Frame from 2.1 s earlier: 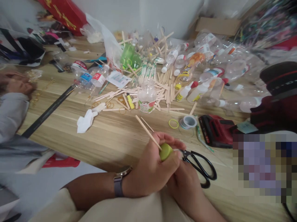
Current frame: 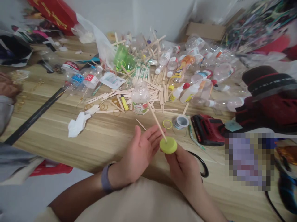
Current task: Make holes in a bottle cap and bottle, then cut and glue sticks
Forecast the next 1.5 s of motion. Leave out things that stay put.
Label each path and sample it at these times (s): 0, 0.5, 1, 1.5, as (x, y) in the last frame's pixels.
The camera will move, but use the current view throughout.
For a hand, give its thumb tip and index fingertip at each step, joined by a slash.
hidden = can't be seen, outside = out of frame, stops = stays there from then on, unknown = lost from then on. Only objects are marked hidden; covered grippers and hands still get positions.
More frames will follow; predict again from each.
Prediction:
yellow-green bottle cap: (168, 146) (172, 143) (146, 133) (147, 136)
round wooden stick: (160, 128) (164, 126) (154, 140) (164, 131)
left hand: (138, 123)/(161, 126) (156, 141)/(156, 132) (156, 141)/(150, 126) (152, 138)/(151, 135)
right hand: (167, 146)/(165, 154) (170, 144)/(168, 153) (172, 154)/(172, 164) (168, 146)/(171, 132)

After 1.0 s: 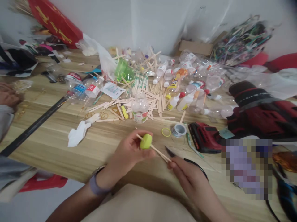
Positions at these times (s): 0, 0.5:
round wooden stick: (154, 149) (163, 139)
left hand: (156, 150)/(150, 135) (152, 147)/(151, 143)
right hand: (172, 163)/(172, 173) (167, 155)/(170, 140)

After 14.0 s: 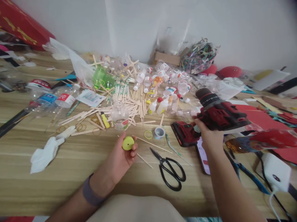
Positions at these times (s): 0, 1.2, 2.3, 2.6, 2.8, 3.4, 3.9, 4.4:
yellow-green bottle cap: (128, 144) (120, 146) (122, 145) (130, 155) (127, 161) (126, 160) (122, 159) (115, 149)
round wooden stick: (155, 146) (144, 151) (138, 157) (126, 151) (124, 157) (124, 157) (121, 156) (127, 163)
red and black cordless drill: (211, 120) (205, 117) stops
left hand: (126, 134)/(134, 140) (117, 137)/(126, 144) (119, 139)/(124, 140) (136, 154)/(136, 149) (138, 166)/(135, 154) (136, 166)/(133, 154) (133, 163)/(129, 152) (121, 145)/(122, 145)
right hand: (195, 119)/(195, 117) (162, 157)/(161, 157) (157, 169)/(152, 164) (142, 163)/(141, 174) (134, 164)/(135, 172) (131, 165)/(133, 169) (129, 167)/(134, 166) (137, 168)/(134, 162)

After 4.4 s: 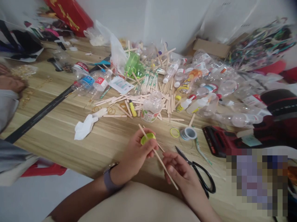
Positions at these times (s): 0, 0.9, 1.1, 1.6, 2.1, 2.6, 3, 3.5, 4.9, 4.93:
yellow-green bottle cap: (148, 139) (144, 134) (143, 134) (144, 134) (144, 135) (136, 132) (133, 131) (156, 145) (149, 144) (149, 144)
round wooden stick: (158, 157) (159, 150) (158, 148) (154, 148) (154, 148) (157, 150) (175, 139) (167, 138) stops
black scissors: (194, 168) (194, 168) (194, 168) (194, 168) (194, 168) (194, 168) (194, 168) (194, 168) (175, 174) (176, 174)
left hand: (158, 137)/(154, 137) (142, 126)/(147, 132) (142, 126)/(146, 132) (143, 127)/(146, 132) (142, 126)/(147, 133) (133, 121)/(137, 129) (126, 121)/(140, 131) (152, 131)/(158, 157) (145, 135)/(153, 140) (145, 135)/(153, 140)
right hand: (168, 164)/(161, 157) (185, 165)/(181, 158) (182, 170)/(179, 163) (174, 169)/(175, 162) (176, 170)/(175, 171) (179, 172)/(173, 170) (189, 162)/(185, 160) (164, 146)/(160, 141) (166, 176)/(168, 160) (166, 176)/(168, 161)

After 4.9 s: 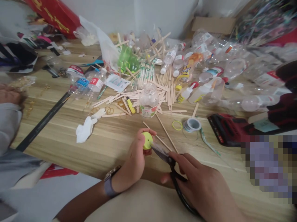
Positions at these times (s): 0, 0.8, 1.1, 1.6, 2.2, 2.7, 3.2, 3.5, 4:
black scissors: (176, 171) (177, 169) (174, 168) (176, 162) (182, 162) (179, 160) (178, 157) (183, 154) (182, 158)
left hand: (142, 132)/(152, 136) (150, 145)/(154, 132) (146, 142)/(151, 130) (142, 131)/(152, 133) (145, 124)/(153, 136) (144, 129)/(150, 134) (142, 124)/(151, 139) (141, 121)/(154, 139) (144, 123)/(155, 139)
right hand: (167, 173)/(169, 156) (168, 172)/(173, 157) (165, 168)/(171, 155) (172, 159)/(172, 154) (168, 165)/(178, 155) (169, 157)/(180, 158) (169, 152)/(178, 155) (171, 159)/(179, 150) (169, 166)/(177, 152)

